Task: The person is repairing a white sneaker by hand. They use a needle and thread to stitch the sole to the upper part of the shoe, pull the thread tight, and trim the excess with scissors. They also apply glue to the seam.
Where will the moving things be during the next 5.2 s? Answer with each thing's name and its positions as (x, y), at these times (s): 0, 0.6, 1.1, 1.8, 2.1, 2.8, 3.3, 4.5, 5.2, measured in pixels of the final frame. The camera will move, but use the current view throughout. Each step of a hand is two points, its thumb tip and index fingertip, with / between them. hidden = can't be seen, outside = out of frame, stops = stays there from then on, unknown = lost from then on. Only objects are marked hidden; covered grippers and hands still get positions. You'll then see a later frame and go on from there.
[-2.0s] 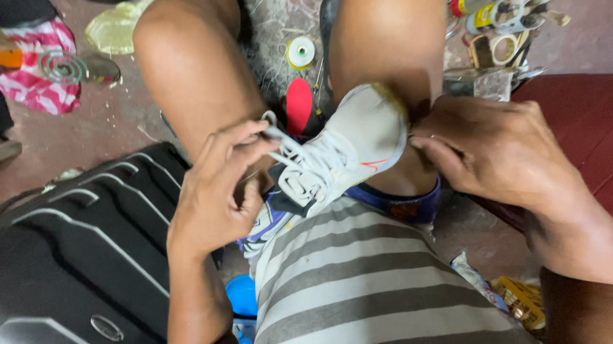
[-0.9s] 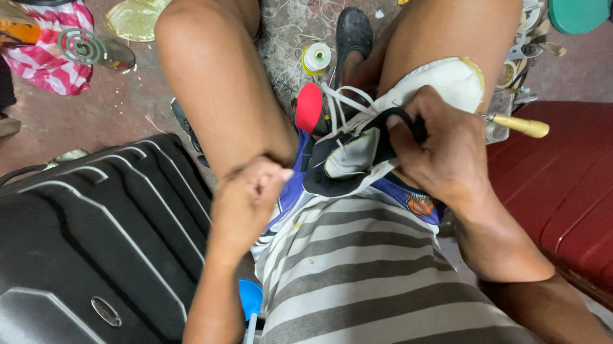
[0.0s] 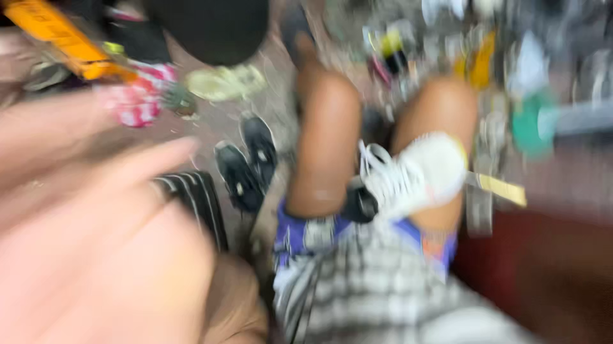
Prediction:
white sneaker: (410, 180) (410, 180) (410, 180) (412, 161) (422, 165) (429, 159) (426, 160) (462, 179) (449, 161)
white stitching thread: (317, 191) (306, 185) (323, 189) (314, 186) (303, 186) (300, 186) (314, 183) (296, 185) (292, 187)
left hand: (278, 160)/(278, 142) (271, 120)/(276, 105) (307, 188)/(317, 167) (310, 190)/(308, 177) (292, 177)/(289, 173) (379, 159)/(376, 151) (300, 182)/(299, 182) (278, 181)/(271, 183) (274, 197)/(269, 195)
right hand: (436, 163)/(446, 166) (493, 187)/(498, 187) (461, 181)/(481, 159) (400, 168)/(395, 156) (426, 162)/(422, 150) (411, 158)/(411, 146) (414, 162)/(413, 149) (506, 196)/(505, 187) (460, 165)/(462, 160)

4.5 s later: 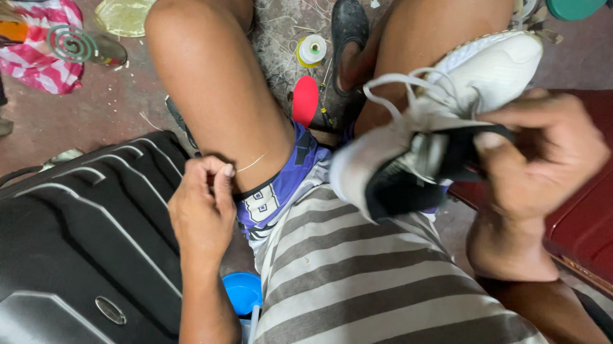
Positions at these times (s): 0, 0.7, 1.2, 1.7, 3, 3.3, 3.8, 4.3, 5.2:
white sneaker: (436, 124) (410, 107) (397, 108) (414, 115) (427, 114) (449, 113) (396, 115) (357, 131) (351, 127)
white stitching thread: (249, 164) (247, 166) (200, 149) (234, 131) (169, 183) hidden hidden hidden hidden
left hand: (225, 165)/(219, 168) (228, 181)/(221, 182) (186, 158)/(179, 161) (385, 124)/(380, 110) (255, 232)/(253, 226) (359, 168)/(358, 156) (327, 169)/(324, 159) (317, 184)/(329, 149) (324, 171)/(333, 141)
right hand: (498, 134)/(498, 121) (435, 104)/(437, 97) (429, 120)/(385, 103) (382, 128)/(393, 122) (401, 125)/(405, 94) (385, 126)/(401, 122) (316, 156)/(334, 149) (360, 199)/(371, 152) (371, 204)/(398, 149)

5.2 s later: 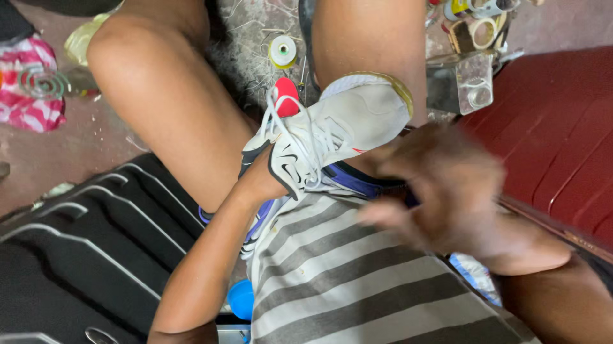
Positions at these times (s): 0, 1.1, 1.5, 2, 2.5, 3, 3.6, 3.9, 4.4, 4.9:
white sneaker: (328, 132) hidden hidden hidden hidden (304, 137) (297, 137) (293, 132) (314, 135) (320, 143)
wooden-handled stitching awl: hidden (421, 131) (416, 120) (406, 116) (409, 108) (424, 97) (442, 85) (438, 94) (429, 113) (414, 113)
white stitching thread: hidden hidden hidden hidden hidden hidden (407, 89) (417, 59) (447, 39) (447, 39)
right hand: (342, 219)/(364, 161) (426, 136)/(423, 120) (432, 131)/(413, 116) (433, 128)/(411, 116) (428, 116)/(411, 107) (403, 106)/(406, 94) (402, 113)/(470, 85) (491, 83)/(542, 64) (369, 147)/(394, 68) (359, 137)/(383, 100)

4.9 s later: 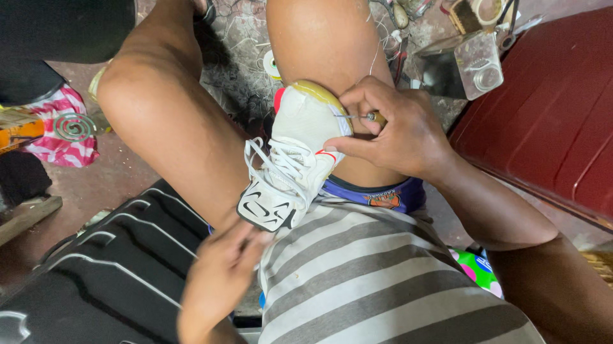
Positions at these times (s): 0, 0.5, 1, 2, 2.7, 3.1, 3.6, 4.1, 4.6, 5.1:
white sneaker: (297, 155) (308, 141) (311, 140) (315, 147) (316, 153) (303, 158) (314, 144) (325, 135) (331, 136) (327, 123)
wooden-handled stitching awl: (374, 117) (407, 111) (422, 107) (358, 128) (365, 127) (369, 126) (380, 155) stops
white stitching thread: (376, 53) (354, 119) (360, 121) hidden hidden hidden hidden (255, 187) (194, 204) (265, 151)
left hand: (261, 241)/(263, 216) (349, 156)/(291, 67) (342, 157)/(299, 75) (342, 158)/(318, 83) (348, 151)/(335, 91) (236, 197)/(247, 157) (267, 179)/(256, 167) (275, 190)/(271, 178) (197, 217)/(173, 204) (278, 150)/(277, 152)
right hand: (329, 146)/(345, 107) (376, 121)/(380, 118) (417, 107)/(398, 101) (399, 143)/(366, 125) (358, 134)/(366, 131) (390, 136)/(387, 115) (296, 168)/(303, 154) (321, 137)/(338, 137) (333, 130)/(337, 123) (320, 149)/(323, 142)

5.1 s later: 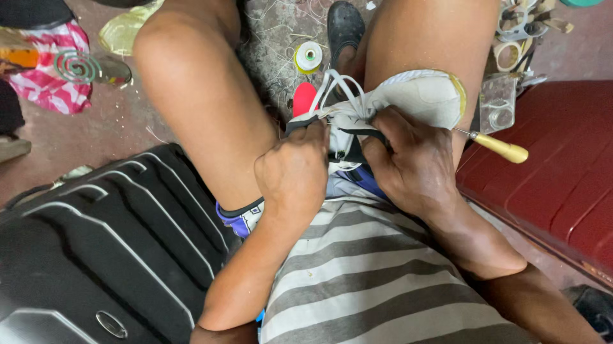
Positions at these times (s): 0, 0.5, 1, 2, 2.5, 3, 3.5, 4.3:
white sneaker: (378, 117) (388, 111) (372, 129) (381, 126) (379, 128) (363, 131) (333, 83) (257, 103)
white stitching thread: (330, 124) (335, 115) (290, 190) (289, 155) (289, 155) (295, 164) (405, 80) (364, 96)
left hand: (324, 131)/(319, 134) (338, 120)/(327, 129) (270, 211)/(272, 202) (263, 144)/(249, 138) (265, 172)/(262, 169) (296, 169)/(284, 157) (251, 157)/(235, 185) (230, 137)/(232, 122)
right hand: (372, 139)/(378, 132) (378, 128)/(384, 124) (389, 119)/(388, 111) (396, 120)/(401, 116) (394, 125)/(398, 120) (352, 164)/(373, 157) (288, 170)/(291, 127) (385, 113)/(387, 123)

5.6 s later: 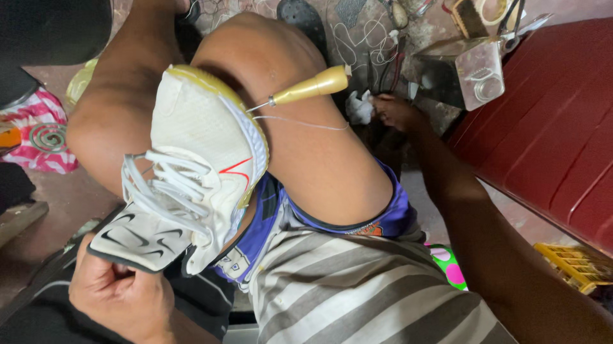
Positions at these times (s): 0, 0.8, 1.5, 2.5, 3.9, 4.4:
white sneaker: (192, 172) (207, 177) (196, 290) (232, 286) (245, 245) (232, 249)
white stitching thread: (299, 122) (151, 271) (220, 339) (281, 330) (285, 299) (276, 295)
long dark scissors: hidden (411, 91) (357, 307) (369, 280) (368, 291) (363, 291)
left hand: (144, 232)/(141, 240) (165, 245)/(149, 282) (220, 339)/outside (302, 339)/outside (299, 303)/(286, 321) (291, 299)/(281, 319)
right hand: (363, 97)/(365, 102) (421, 89)/(417, 106) outside/(411, 336) (389, 303)/(400, 320) (366, 327)/(395, 301) (376, 334)/(378, 292)

